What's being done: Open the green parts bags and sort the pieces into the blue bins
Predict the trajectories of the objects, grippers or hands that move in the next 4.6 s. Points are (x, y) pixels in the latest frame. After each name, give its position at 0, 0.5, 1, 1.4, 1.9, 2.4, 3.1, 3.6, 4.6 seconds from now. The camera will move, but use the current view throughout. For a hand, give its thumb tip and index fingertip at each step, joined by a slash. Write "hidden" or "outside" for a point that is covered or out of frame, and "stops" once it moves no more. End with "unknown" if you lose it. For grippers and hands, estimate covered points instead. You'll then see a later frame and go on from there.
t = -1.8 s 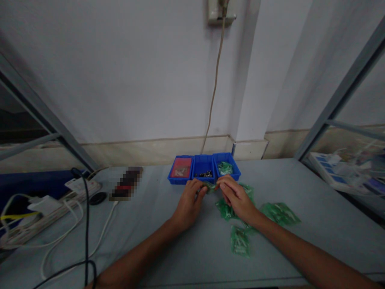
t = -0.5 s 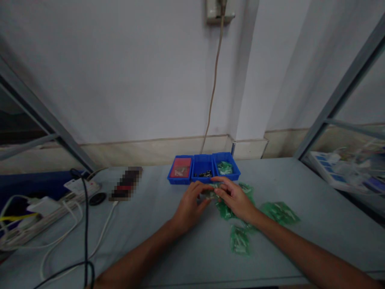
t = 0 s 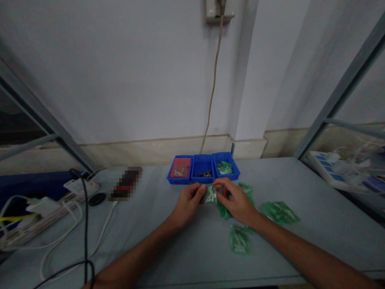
small green parts bag: (211, 194) (216, 185) (216, 192) (206, 187) (213, 188) (224, 167) stops
small green parts bag: (224, 208) (224, 208) (224, 208) (224, 208) (224, 208) (224, 208) (224, 208) (223, 205) (213, 191)
left hand: (207, 186)/(203, 199) (210, 193)/(211, 193) (211, 195)/(215, 190) (202, 184)/(206, 187) (206, 189)/(210, 184) (209, 195)/(214, 189) (212, 201)/(215, 200) (207, 196)/(209, 197) (213, 195)/(207, 203)
right hand: (216, 193)/(213, 186) (218, 184)/(224, 195) (218, 186)/(227, 205) (213, 197)/(208, 194) (217, 189)/(214, 182) (232, 172)/(226, 171) (219, 188)/(221, 188) (213, 209)/(220, 201) (217, 187)/(214, 183)

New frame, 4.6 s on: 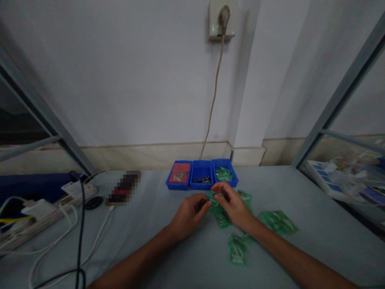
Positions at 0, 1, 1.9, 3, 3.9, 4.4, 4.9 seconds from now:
left hand: (212, 202)/(206, 210) (208, 198)/(206, 202) (209, 198)/(209, 198) (211, 201)/(210, 200) (208, 197)/(206, 199) (213, 203)/(207, 204) (212, 202)/(212, 206)
right hand: (215, 194)/(213, 190) (215, 193)/(217, 196) (213, 201)/(217, 202) (213, 198)/(215, 201) (211, 203)/(215, 202) (217, 199)/(216, 198) (215, 197)/(215, 198)

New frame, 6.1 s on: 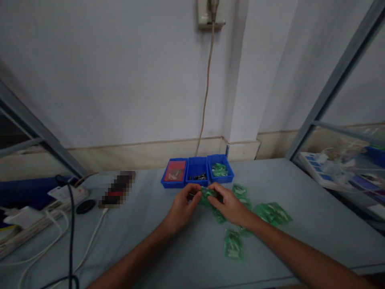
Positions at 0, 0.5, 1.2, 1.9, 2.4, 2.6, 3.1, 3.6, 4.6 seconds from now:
left hand: (203, 192)/(202, 192) (203, 192)/(202, 192) (208, 199)/(204, 196) (204, 196)/(206, 193) (205, 195)/(205, 195) (205, 196)/(205, 195) (204, 194)/(205, 195) (202, 192)/(205, 191) (206, 195)/(204, 198)
right hand: (208, 197)/(207, 196) (208, 195)/(207, 186) (207, 200)/(205, 189) (210, 190)/(208, 192) (211, 189)/(209, 191) (210, 190)/(210, 193) (210, 190)/(212, 194) (207, 200)/(216, 203) (208, 196)/(210, 199)

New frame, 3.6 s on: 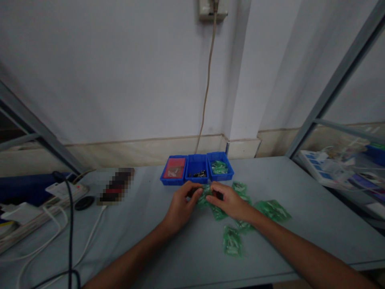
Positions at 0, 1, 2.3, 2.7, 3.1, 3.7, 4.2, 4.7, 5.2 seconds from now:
left hand: (202, 190)/(204, 189) (205, 193)/(204, 195) (205, 193)/(202, 200) (205, 193)/(204, 195) (204, 191)/(203, 193) (205, 192)/(203, 195) (202, 191)/(201, 194) (202, 190)/(200, 194) (203, 191)/(203, 194)
right hand: (206, 197)/(216, 201) (208, 194)/(210, 196) (209, 190)/(211, 193) stops

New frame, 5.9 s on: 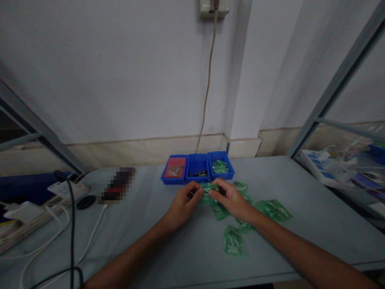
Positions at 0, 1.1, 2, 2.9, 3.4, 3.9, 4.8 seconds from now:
small green parts bag: (208, 192) (208, 191) (205, 190) (205, 194) (210, 184) (204, 189) (205, 188)
left hand: (204, 190)/(201, 197) (200, 188)/(201, 178) (199, 186)/(204, 198) (202, 188)/(196, 201) (200, 195)/(209, 184) (202, 189)/(200, 182) (200, 190)/(197, 186)
right hand: (209, 191)/(212, 192) (208, 194)/(208, 192) (210, 190)/(211, 192) (211, 191)/(206, 187) (213, 184)/(220, 193) (211, 188)/(207, 186) (211, 188)/(211, 185)

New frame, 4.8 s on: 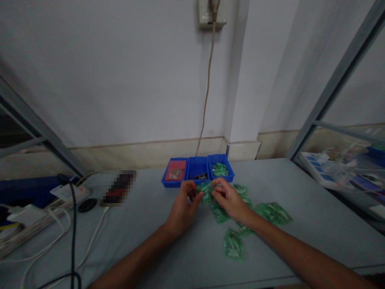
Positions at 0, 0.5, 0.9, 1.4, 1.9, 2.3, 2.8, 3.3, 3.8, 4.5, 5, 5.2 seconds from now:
small green parts bag: (206, 191) (207, 192) (208, 194) (222, 169) (219, 169) stops
small green parts bag: (220, 212) (220, 212) (220, 212) (220, 212) (221, 211) (220, 213) (218, 208) (216, 207) (213, 204) (204, 200) (209, 192) (203, 191)
left hand: (200, 193)/(198, 189) (200, 196)/(205, 190) (205, 195)/(198, 207) (209, 204)/(212, 203) (215, 217)/(220, 209) (218, 229)/(219, 212) (213, 220)/(219, 211) (210, 216)/(219, 208) (212, 209)/(214, 207) (200, 189)/(201, 187) (202, 197)/(204, 180) (199, 190)/(199, 197)
right hand: (211, 190)/(212, 188) (212, 189)/(210, 184) (209, 195)/(210, 194) (236, 171)/(230, 167) (226, 175)/(220, 173) (224, 176)/(219, 175) (224, 176)/(218, 172) (224, 177)/(218, 173) (219, 181)/(215, 177) (213, 200)/(203, 192) (211, 191)/(217, 202) (213, 188)/(211, 195)

